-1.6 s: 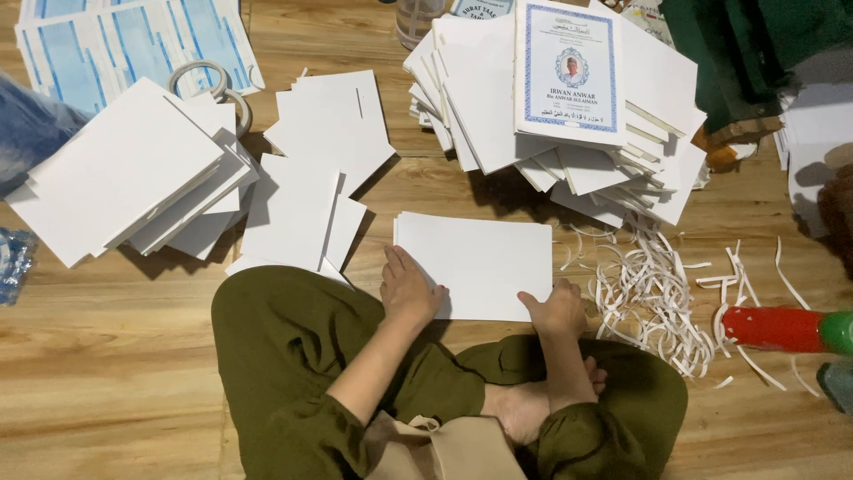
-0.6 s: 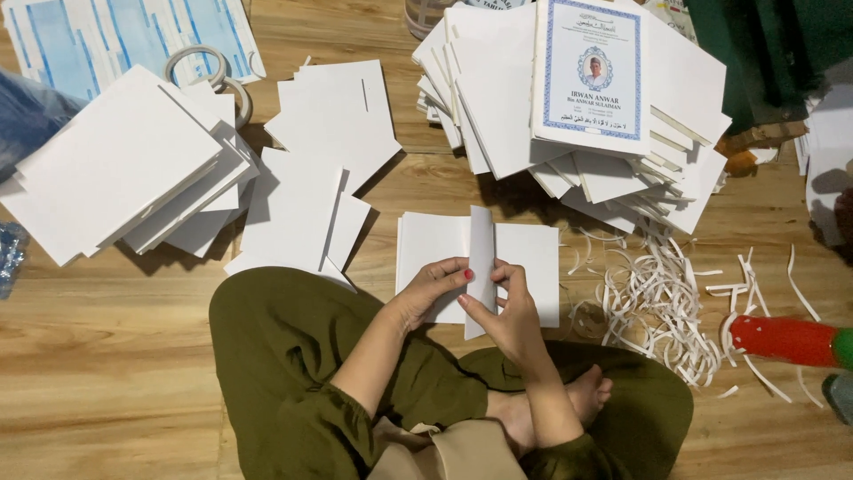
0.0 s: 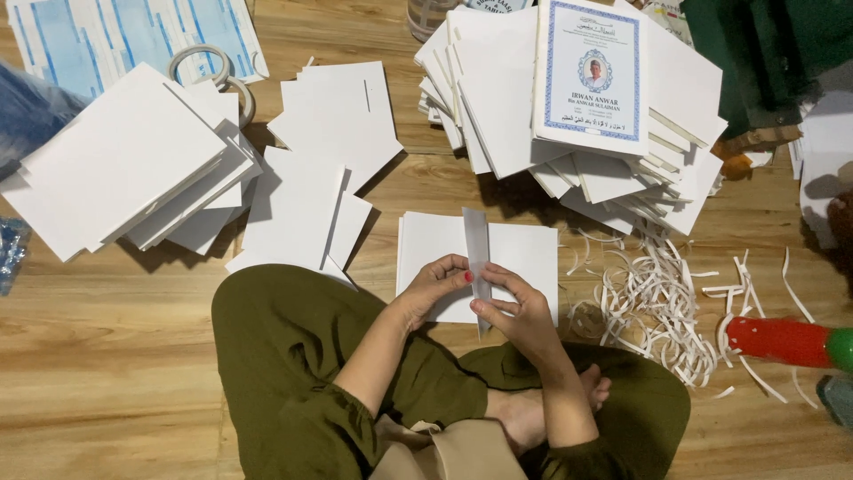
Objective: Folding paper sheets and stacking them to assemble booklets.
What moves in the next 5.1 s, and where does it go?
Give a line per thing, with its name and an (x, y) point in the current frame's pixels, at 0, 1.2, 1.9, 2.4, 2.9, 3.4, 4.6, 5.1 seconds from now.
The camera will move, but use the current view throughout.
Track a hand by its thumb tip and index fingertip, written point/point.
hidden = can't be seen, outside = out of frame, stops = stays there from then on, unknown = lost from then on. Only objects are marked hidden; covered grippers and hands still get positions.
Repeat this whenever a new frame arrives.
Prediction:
white paper sheet: (475, 267) (480, 271) (481, 270) (479, 270) (487, 267) (486, 274) (536, 277) (519, 264)
left hand: (473, 274)/(473, 269) (472, 279)/(474, 276) (474, 285)/(474, 279) (463, 277)/(463, 278) (471, 281)/(465, 272) (451, 236)/(463, 247) (456, 267)/(447, 240) (440, 266)/(428, 238)
right hand: (469, 303)/(482, 276) (477, 304)/(487, 281) (478, 305)/(488, 278) (485, 296)/(490, 280) (493, 291)/(522, 265) (494, 302)/(503, 254) (613, 305)/(613, 293) (578, 301)/(584, 284)

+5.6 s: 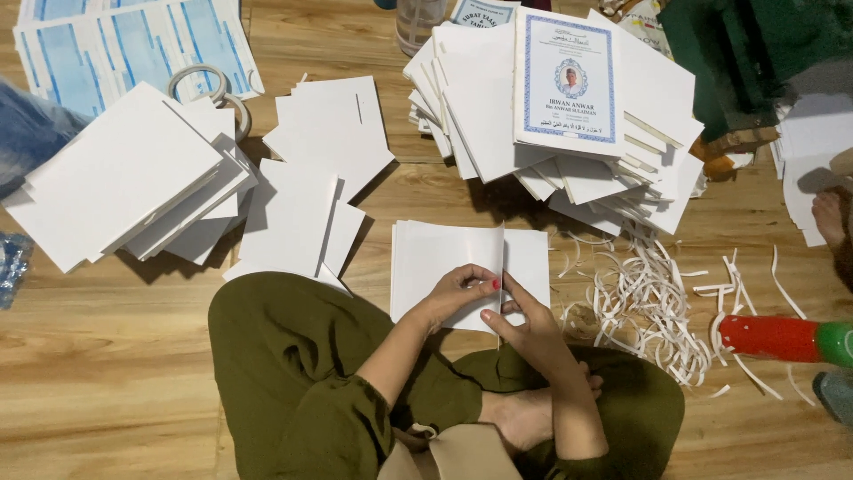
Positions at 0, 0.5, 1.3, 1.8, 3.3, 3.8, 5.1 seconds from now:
left hand: (502, 285)/(496, 282) (493, 290)/(488, 280) (471, 271)/(458, 261) (457, 243)/(468, 267) (447, 289)/(444, 242) stops
right hand: (488, 317)/(503, 278) (500, 310)/(499, 290) (502, 293)/(517, 276) (493, 282)/(515, 266) (496, 272)/(512, 236) stops

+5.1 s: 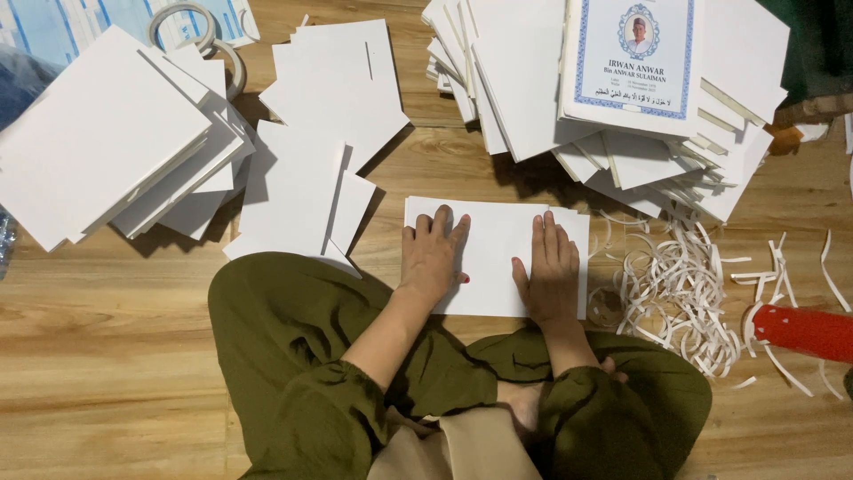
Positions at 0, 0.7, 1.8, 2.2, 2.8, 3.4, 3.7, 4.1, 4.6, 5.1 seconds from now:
white paper sheet: (493, 257) (478, 251) (471, 253) (467, 252) (473, 255) (512, 257) (423, 194) (278, 189) (264, 191) (264, 191)
white paper sheet: (497, 260) (497, 260) (497, 260) (497, 260) (497, 260) (497, 260) (497, 260) (497, 260) (471, 259) (474, 262)
left hand: (463, 277)/(463, 220) (481, 285)/(515, 245) (504, 279)/(530, 237) (501, 280)/(527, 236) (500, 281)/(528, 238) (510, 289)/(477, 218) (399, 210)/(367, 175) (352, 216)/(335, 172) (442, 218)/(437, 244) (443, 271)/(432, 212)
right hand: (515, 259)/(536, 218) (515, 257)/(533, 216) (540, 243)/(561, 251) (536, 211)/(556, 218) (542, 309)/(561, 313) (543, 291)/(556, 288) (521, 275)/(525, 266) (553, 295)/(590, 294) (437, 328)/(458, 308) (490, 263)/(534, 227)

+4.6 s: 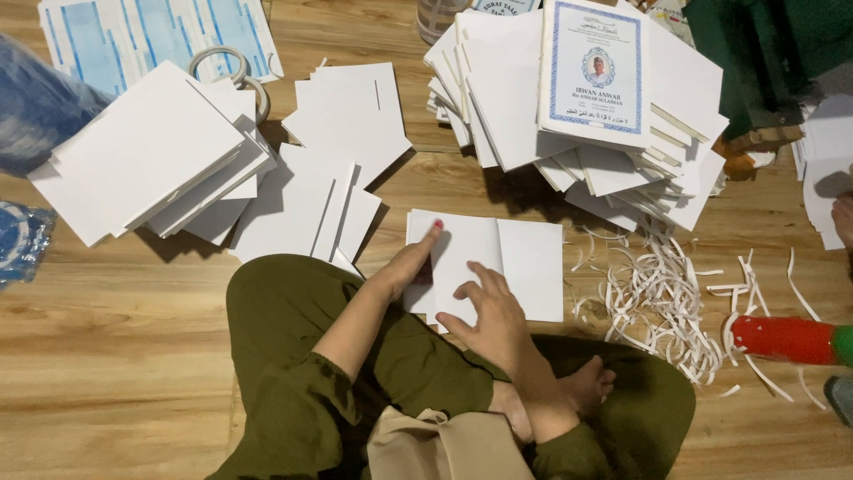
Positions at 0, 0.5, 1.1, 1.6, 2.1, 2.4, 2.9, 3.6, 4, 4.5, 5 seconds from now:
white paper sheet: (469, 260) (472, 265) (472, 261) (474, 257) (474, 257) (473, 259) (465, 259) (462, 260) (459, 260) (464, 255) (452, 250)
left hand: (443, 219)/(439, 250) (445, 269)/(434, 218) (439, 283)/(441, 228) (438, 280)/(440, 224) (438, 280)/(442, 224) (435, 280)/(443, 224) (478, 288)/(493, 247) (472, 295)/(501, 249) (472, 297)/(500, 247) (480, 299)/(493, 248) (443, 305)/(458, 251)
right hand: (441, 315)/(459, 300) (487, 261)/(524, 230) (491, 258)/(504, 225) (490, 254)/(504, 221) (489, 255)/(504, 221) (488, 255)/(502, 220) (499, 273)/(505, 227) (519, 277)/(535, 281) (520, 216)/(532, 220) (532, 297)/(563, 294) (522, 283)/(558, 268)

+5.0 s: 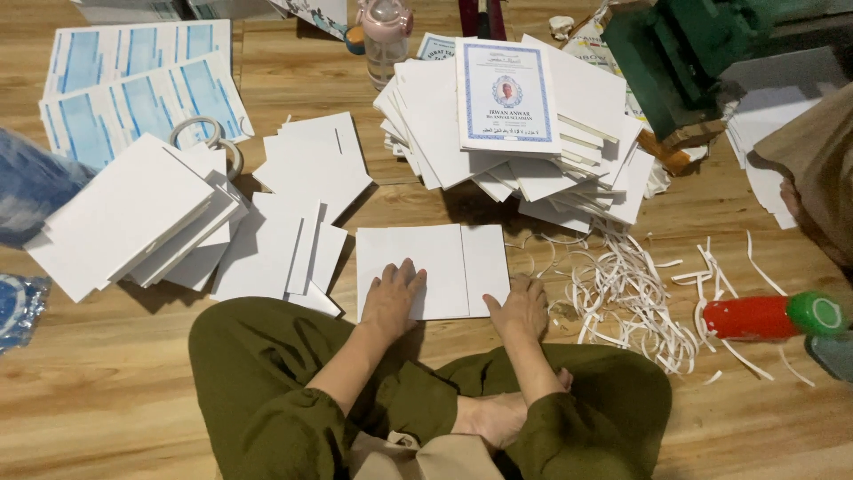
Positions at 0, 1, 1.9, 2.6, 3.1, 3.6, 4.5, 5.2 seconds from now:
white paper sheet: (416, 272) (282, 247) stops
white paper sheet: (502, 259) (502, 259) (403, 264) (408, 263) (409, 267) (397, 271) (424, 266) (426, 269)
left hand: (411, 323)/(420, 272) (307, 256)/(284, 222) (382, 251)/(392, 268) (402, 267)/(403, 273) (399, 265)/(403, 270) (366, 269)/(369, 270) (396, 277)/(382, 240) (404, 298)/(391, 250)
right hand: (486, 296)/(520, 278) (462, 298)/(509, 271) (397, 309)/(419, 300) (395, 301)/(412, 263) (399, 295)/(413, 265) (496, 280)/(522, 261) (437, 270)/(457, 233) (439, 272)/(454, 238)

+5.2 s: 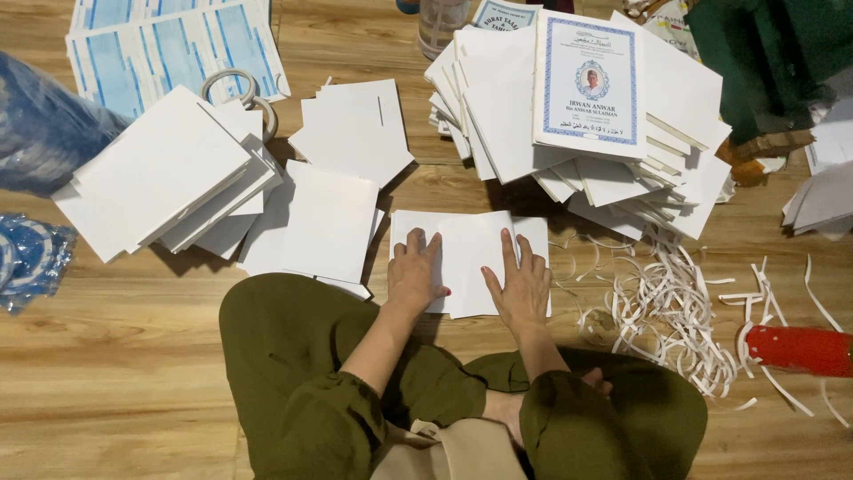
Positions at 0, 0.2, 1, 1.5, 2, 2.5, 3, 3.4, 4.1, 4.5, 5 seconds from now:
white paper sheet: (469, 263) (470, 263) (472, 264) (449, 261) (450, 261) (449, 263) (452, 259) (414, 229) (297, 230) stops
white paper sheet: (516, 265) (516, 265) (516, 265) (516, 265) (516, 265) (516, 265) (516, 265) (516, 265) (473, 264) (465, 262) (459, 265)
left hand: (445, 294)/(435, 239) (446, 293)/(435, 240) (442, 292)/(437, 240) (475, 295)/(494, 252) (482, 284)/(496, 250) (478, 286)/(495, 249) (483, 301)/(480, 244) (400, 239)/(361, 213) (432, 283)/(388, 254) (444, 251)/(399, 234) (435, 260)/(422, 265)
right hand: (483, 268)/(504, 233) (483, 267)/(503, 232) (483, 270)/(504, 236) (500, 285)/(505, 240) (517, 270)/(535, 276) (517, 245)/(532, 251) (508, 283)/(526, 282) (472, 265)/(478, 257) (531, 291)/(551, 285) (461, 296)/(481, 293) (472, 275)/(504, 246)

